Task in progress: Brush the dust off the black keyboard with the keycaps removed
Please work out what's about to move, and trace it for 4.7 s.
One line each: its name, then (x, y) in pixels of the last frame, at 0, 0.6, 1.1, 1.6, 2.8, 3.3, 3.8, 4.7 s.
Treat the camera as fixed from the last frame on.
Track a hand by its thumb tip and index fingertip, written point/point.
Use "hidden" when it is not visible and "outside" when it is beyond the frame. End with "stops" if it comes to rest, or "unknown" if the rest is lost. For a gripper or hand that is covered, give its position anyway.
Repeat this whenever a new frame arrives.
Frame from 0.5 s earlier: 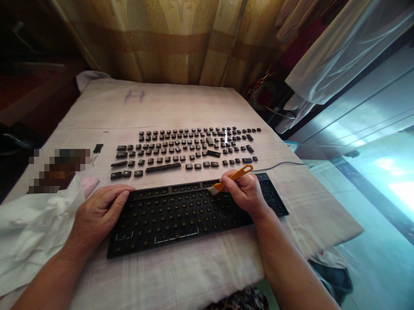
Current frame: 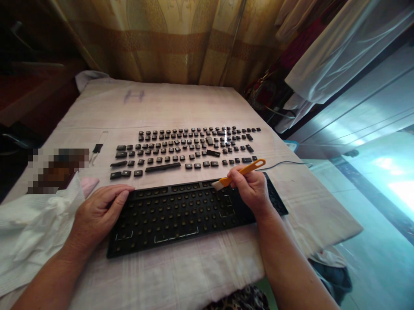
orange-handled cleaning brush: (238, 175) (231, 180) (234, 177) (238, 176) (256, 174) (248, 183) (245, 184) (251, 180)
right hand: (232, 171)/(228, 180) (224, 177)/(224, 187) (227, 174)/(225, 182) (230, 172)/(227, 182) (245, 174)/(244, 173) (242, 183)/(238, 183) (240, 183)/(236, 183) (245, 180)/(241, 181)

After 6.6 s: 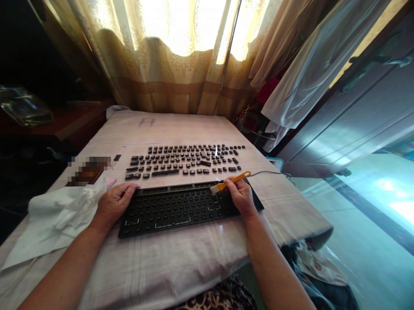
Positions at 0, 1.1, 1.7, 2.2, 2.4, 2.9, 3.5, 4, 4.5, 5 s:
orange-handled cleaning brush: (230, 182) (234, 183) (229, 185) (231, 183) (229, 184) (232, 182) (233, 182) (229, 179) (228, 186) (223, 188)
right hand: (227, 180)/(223, 183) (230, 181)/(228, 185) (225, 184)/(224, 187) (228, 182)/(226, 185) (225, 183)/(224, 186) (229, 179)/(226, 184) (228, 180)/(225, 181) (224, 177)/(221, 179) (224, 184)/(220, 186) (219, 187)/(216, 188)

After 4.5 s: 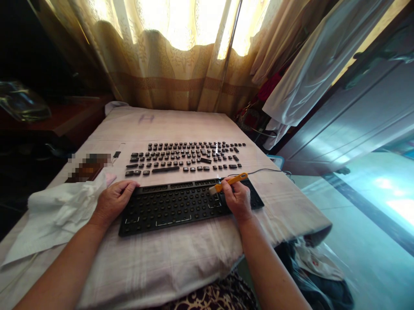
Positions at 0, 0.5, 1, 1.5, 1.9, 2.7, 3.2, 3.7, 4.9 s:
orange-handled cleaning brush: (228, 183) (224, 185) (226, 183) (222, 184) (226, 183) (226, 183) (225, 184) (224, 184) (218, 173)
right hand: (224, 181)/(220, 183) (220, 184)/(216, 185) (222, 182)/(219, 183) (219, 184)/(216, 185) (222, 181)/(219, 184) (222, 182)/(218, 184) (221, 183)/(217, 186) (220, 183)/(217, 185) (212, 175)/(213, 177)

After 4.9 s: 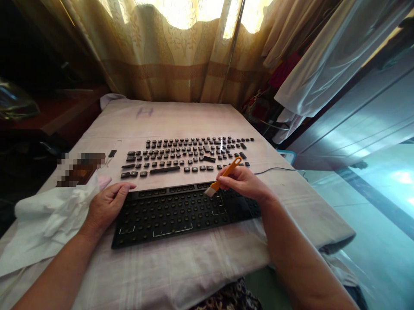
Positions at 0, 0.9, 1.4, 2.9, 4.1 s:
left hand: (128, 187)/(132, 188) (127, 177)/(130, 187) stops
right hand: (216, 180)/(217, 181) (213, 184)/(214, 189) (215, 181)/(218, 187) (214, 180)/(216, 186) (212, 183)/(213, 188)

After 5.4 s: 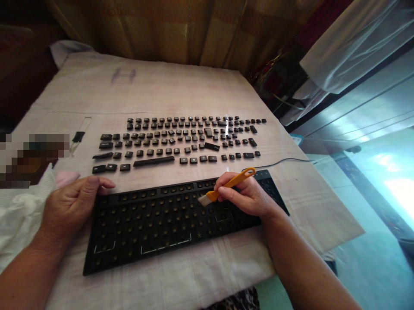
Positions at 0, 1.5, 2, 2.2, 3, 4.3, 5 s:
orange-handled cleaning brush: (228, 185) (226, 186) (225, 188) (225, 188) (227, 188) (223, 190) (222, 191)
right hand: (217, 189)/(217, 193) (217, 190)/(214, 192) (214, 192)/(213, 196) (216, 192)/(216, 197) (218, 190)/(216, 195) (214, 194)/(211, 194) (215, 195)/(209, 197)

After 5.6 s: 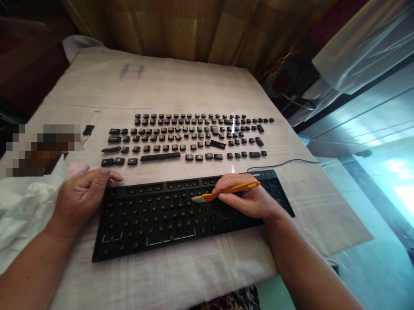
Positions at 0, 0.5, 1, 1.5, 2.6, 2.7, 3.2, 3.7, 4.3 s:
orange-handled cleaning brush: (226, 191) (226, 190) (222, 191) (225, 195) (225, 198) (228, 196) (227, 196) (227, 203) (224, 190)
black keyboard without keycaps: (195, 213) (195, 213) (195, 213) (195, 213) (195, 213) (195, 213) (195, 213) (195, 213) (196, 201)
left hand: (110, 173)/(117, 180) (110, 172)/(116, 180) (110, 172)/(119, 181) (110, 183)/(124, 176) (103, 187)/(122, 181) (104, 186)/(123, 181) (104, 187)/(124, 181) (107, 189)/(123, 181) (120, 179)/(134, 169)
right hand: (218, 194)/(214, 198) (218, 192)/(214, 196) (216, 193)/(210, 193) (219, 196)/(211, 195) (219, 198)/(212, 196) (223, 196)/(215, 195) (220, 196)/(213, 195) (222, 203)/(214, 202) (220, 189)/(211, 185)

